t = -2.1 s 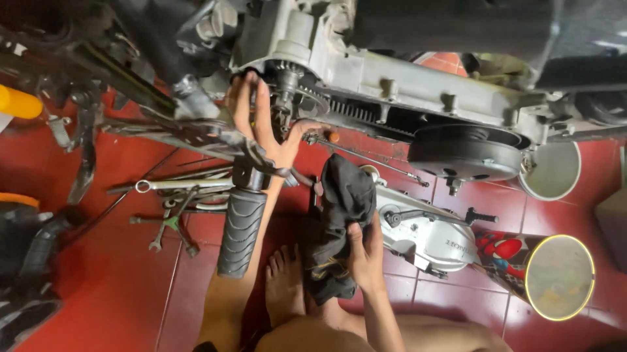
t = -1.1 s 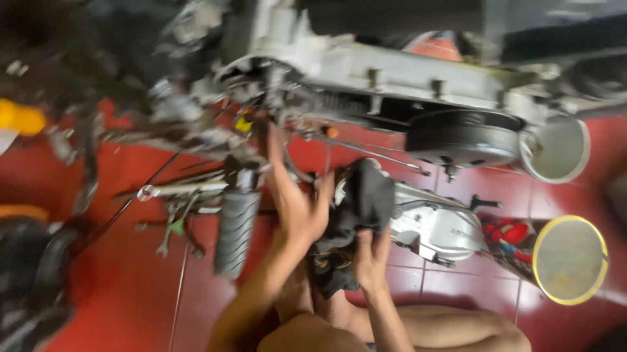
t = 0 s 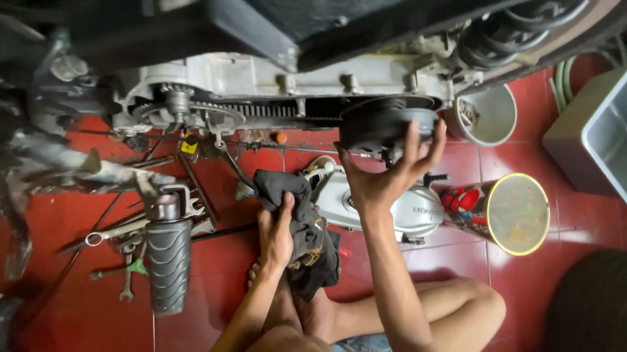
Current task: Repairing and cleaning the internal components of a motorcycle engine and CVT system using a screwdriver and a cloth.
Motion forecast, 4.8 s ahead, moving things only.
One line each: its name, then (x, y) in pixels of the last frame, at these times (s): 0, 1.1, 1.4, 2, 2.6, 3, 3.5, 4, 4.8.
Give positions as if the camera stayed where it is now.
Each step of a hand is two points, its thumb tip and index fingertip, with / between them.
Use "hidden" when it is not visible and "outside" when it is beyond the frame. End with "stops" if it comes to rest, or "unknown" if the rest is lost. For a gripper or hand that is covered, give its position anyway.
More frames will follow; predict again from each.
black cloth with gold print: (300, 231) (281, 234) (278, 233) (270, 219) (251, 195) (252, 208) (261, 220) stops
left hand: (296, 191)/(289, 190) (264, 193)/(273, 198) (258, 187)/(263, 189) (263, 174)/(262, 167) (238, 153)/(229, 144) (244, 160)/(223, 148) (241, 157)/(217, 139) (234, 152)/(223, 137) (236, 165)/(226, 154)
right hand: (346, 132)/(421, 118) (253, 108)/(245, 114) (257, 107)/(246, 115) (282, 205)/(271, 192) (265, 187)/(255, 170) (261, 170)/(249, 161) (261, 167)/(249, 159) (257, 164)/(248, 169) (253, 178)/(246, 175)

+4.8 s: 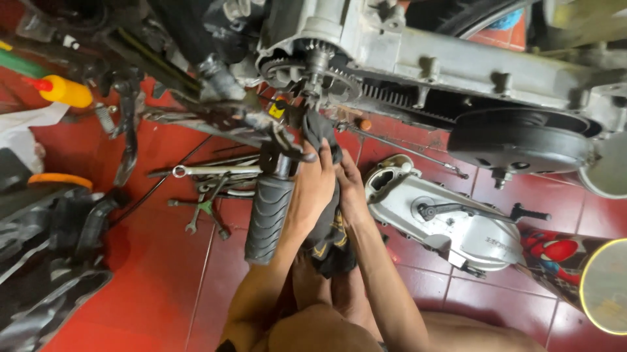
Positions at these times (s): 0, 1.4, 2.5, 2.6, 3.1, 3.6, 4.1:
black cloth with gold print: (329, 200) outside (340, 197) (339, 199) (360, 188) stops
left hand: (325, 141)/(316, 127) (244, 316)/(193, 262) (230, 111)/(251, 110) (213, 152)/(210, 133) (364, 208)/(336, 205) (359, 207)/(322, 211) (352, 204)/(325, 213)
right hand: (332, 158)/(327, 153) outside/(570, 342) (314, 150)/(321, 131) (311, 149)/(318, 133) (314, 141)/(316, 136) stops

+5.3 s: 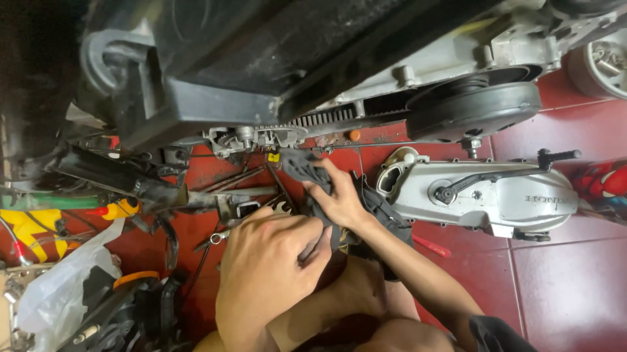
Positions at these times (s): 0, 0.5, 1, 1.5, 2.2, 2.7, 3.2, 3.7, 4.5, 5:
black cloth with gold print: (343, 205) (342, 210) (346, 212) (342, 212) (347, 207) (361, 203) (361, 201) (350, 206) (347, 214) (370, 213)
left hand: (326, 232)/(303, 254) (327, 229)/(298, 256) (328, 229)/(296, 257) (326, 227)/(296, 257) (324, 228)/(296, 256) (323, 228)/(299, 257) (321, 228)/(296, 258) (312, 231)/(275, 267) (288, 229)/(269, 270) (288, 230)/(263, 271)
right hand: (307, 182)/(307, 171) (322, 173)/(319, 163) (318, 171)/(316, 165) (315, 171)/(312, 161) (313, 172)/(313, 160) (310, 174)/(317, 156) (310, 173)/(315, 155) (316, 176)/(314, 170) (310, 173)/(311, 162) (331, 176)/(331, 172)

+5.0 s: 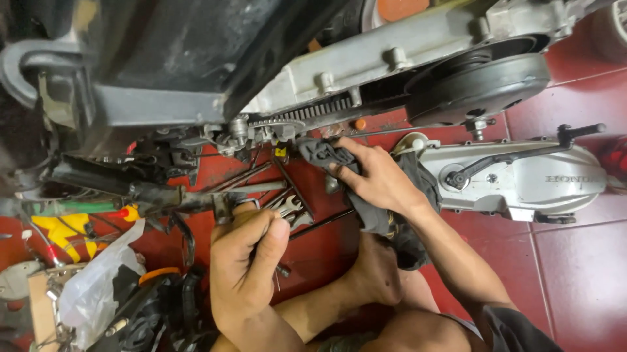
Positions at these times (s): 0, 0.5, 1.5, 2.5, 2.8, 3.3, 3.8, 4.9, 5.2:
black cloth with gold print: (372, 200) (370, 203) (371, 202) (389, 195) (393, 196) (390, 196) (389, 198) (384, 197) (392, 198)
right hand: (330, 164)/(331, 160) (322, 159)/(318, 155) (331, 164)/(334, 152) (327, 161)/(325, 137) (327, 161)/(329, 145) (326, 163)/(332, 151) (322, 163)/(324, 136) (324, 163)/(330, 143) (327, 161)/(331, 138)

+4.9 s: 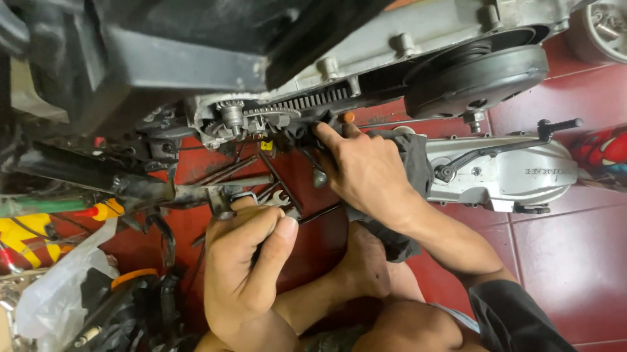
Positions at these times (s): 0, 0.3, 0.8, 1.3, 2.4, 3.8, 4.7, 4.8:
black cloth with gold print: (377, 188) (385, 188) (385, 191) (385, 192) (364, 205) (347, 240) (350, 236) (351, 235)
red-handled brush: hidden hidden hidden hidden (404, 235) (301, 159) (291, 166) (294, 154)
left hand: (286, 219)/(261, 260) (288, 220)/(261, 260) (290, 219)/(264, 263) (280, 220)/(253, 265) (347, 228)/(341, 201) (310, 239)/(319, 226) (307, 243)/(297, 228) (308, 244)/(298, 230)
right hand: (315, 153)/(322, 133) (319, 151)/(322, 127) (336, 168)/(322, 129) (332, 174)/(319, 139) (355, 248)/(346, 215) (340, 183)/(333, 159) (339, 203)/(325, 176) (337, 197)/(324, 169)

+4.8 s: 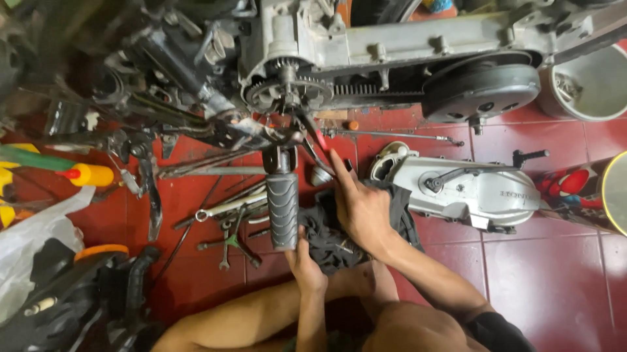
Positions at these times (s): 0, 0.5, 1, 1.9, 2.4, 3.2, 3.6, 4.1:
black cloth with gold print: (343, 233) (340, 237) (341, 235) (346, 235) (346, 237) (368, 206) (363, 165) (375, 181)
red-handled brush: (315, 135) (328, 145) (328, 144) (314, 159) (321, 150) (310, 179) (303, 198) hidden
left hand: (302, 236)/(291, 223) (301, 237)/(292, 223) (302, 241)/(295, 228) (311, 233)/(296, 221) (308, 235)/(295, 223) (345, 195)/(342, 183) (363, 155)/(330, 128) (353, 146)/(346, 132)
right hand: (341, 187)/(336, 157) (354, 188)/(349, 160) (368, 177)/(350, 163) (348, 176)/(343, 174) (355, 172)/(342, 163) (377, 148)/(375, 127) (368, 192)/(379, 157) (380, 198)/(387, 174)

